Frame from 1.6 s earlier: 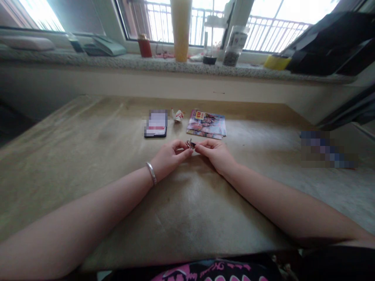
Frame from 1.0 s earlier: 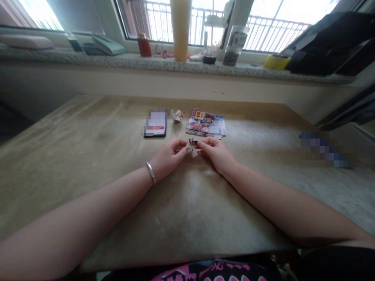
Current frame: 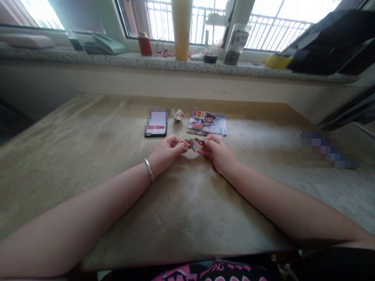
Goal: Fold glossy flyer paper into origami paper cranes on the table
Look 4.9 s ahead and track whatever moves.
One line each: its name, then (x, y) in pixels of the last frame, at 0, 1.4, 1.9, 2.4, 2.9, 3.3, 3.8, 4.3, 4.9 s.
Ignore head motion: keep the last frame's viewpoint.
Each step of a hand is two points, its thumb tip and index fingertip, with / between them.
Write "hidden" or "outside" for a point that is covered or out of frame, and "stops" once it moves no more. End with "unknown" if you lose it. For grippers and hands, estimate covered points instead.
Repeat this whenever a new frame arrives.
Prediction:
right hand: (201, 141)/(206, 143) (192, 146)/(196, 152) (193, 146)/(193, 154) (198, 143)/(198, 151) (191, 147)/(193, 148) (194, 145)/(194, 148) (196, 145)/(197, 146) (197, 144)/(201, 146) (197, 144)/(203, 146)

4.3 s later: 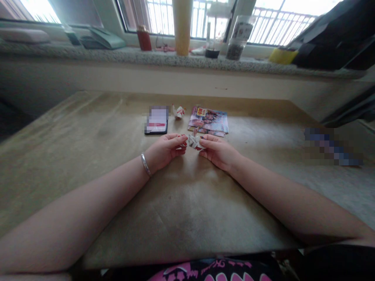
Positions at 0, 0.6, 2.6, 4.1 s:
origami crane of flyer paper: (194, 142) (195, 142) (195, 136) (194, 129)
right hand: (199, 141)/(203, 143) (199, 141)/(205, 143) (203, 131)/(200, 134) (202, 128)/(208, 133)

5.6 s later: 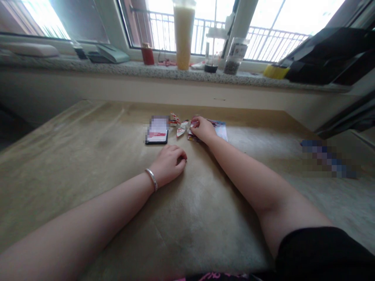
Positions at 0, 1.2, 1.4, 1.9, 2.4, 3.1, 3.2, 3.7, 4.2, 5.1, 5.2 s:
glossy flyer sheet: (211, 128) (208, 130) (208, 130) (208, 139) (199, 160) (197, 164) (197, 163) (196, 163) (196, 159) (201, 169) (201, 171)
left hand: (185, 160)/(185, 162) (186, 163)/(187, 161) (186, 163)/(187, 162) (185, 162)/(187, 157) (187, 161)/(191, 152) (190, 168)/(191, 154) (191, 169)/(190, 154) (192, 174)/(189, 153) (193, 175)/(190, 153) (188, 169)/(187, 153) (188, 171)/(189, 155)
right hand: (192, 128)/(192, 123) (207, 140)/(208, 140) (209, 139)/(209, 140) (211, 149)/(211, 151) (213, 168)/(210, 170) (211, 177)/(205, 171) (211, 183)/(203, 171) (209, 184)/(199, 166) (203, 173)/(197, 163) (220, 178)/(218, 180) (221, 179)/(220, 182)

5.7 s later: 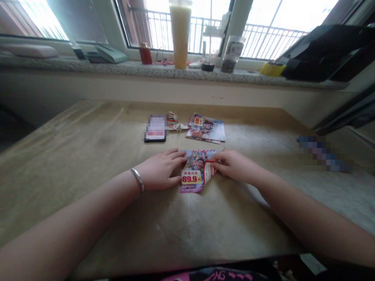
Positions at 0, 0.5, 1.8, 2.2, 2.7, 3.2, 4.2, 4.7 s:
left hand: (182, 177)/(187, 160) (184, 183)/(194, 166) (190, 180)/(200, 170) (185, 178)/(195, 168) (183, 172)/(192, 167) (185, 171)/(194, 167) (191, 175)/(197, 169) (192, 179)/(199, 169)
right hand: (213, 165)/(211, 171) (207, 162)/(204, 165) (209, 166)/(201, 167) (206, 168)/(196, 165) (203, 168)/(193, 162) (202, 168)/(193, 162) (202, 171)/(196, 163) (201, 173)/(195, 161)

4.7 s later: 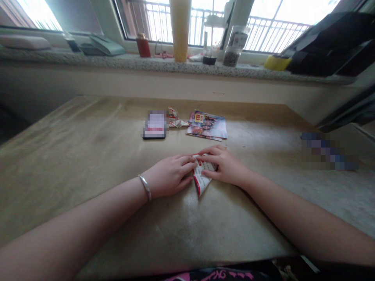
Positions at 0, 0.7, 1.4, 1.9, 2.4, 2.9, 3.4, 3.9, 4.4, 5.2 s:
right hand: (202, 172)/(195, 160) (205, 173)/(198, 161) (208, 173)/(211, 161) (212, 170)/(214, 158) (212, 166)/(213, 156) (214, 163)/(214, 154) (216, 159)/(216, 151) (218, 156)/(223, 151) (220, 153)/(224, 151) (228, 148)/(227, 148)

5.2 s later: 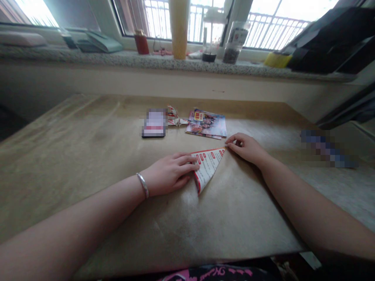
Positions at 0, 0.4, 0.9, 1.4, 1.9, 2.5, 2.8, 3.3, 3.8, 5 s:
glossy flyer sheet: (206, 165) (205, 166) (199, 151) stops
left hand: (190, 177)/(201, 169) (189, 175)/(199, 166) (187, 163)/(193, 156) (189, 169)/(198, 162) stops
right hand: (227, 146)/(226, 146) (217, 164)/(212, 159) (213, 160)/(208, 153) (209, 157)/(202, 146) (207, 155)/(200, 143) (206, 153)/(200, 143) (206, 153)/(199, 142) (207, 161)/(201, 161) (207, 162)/(200, 163) (224, 161)/(217, 164)

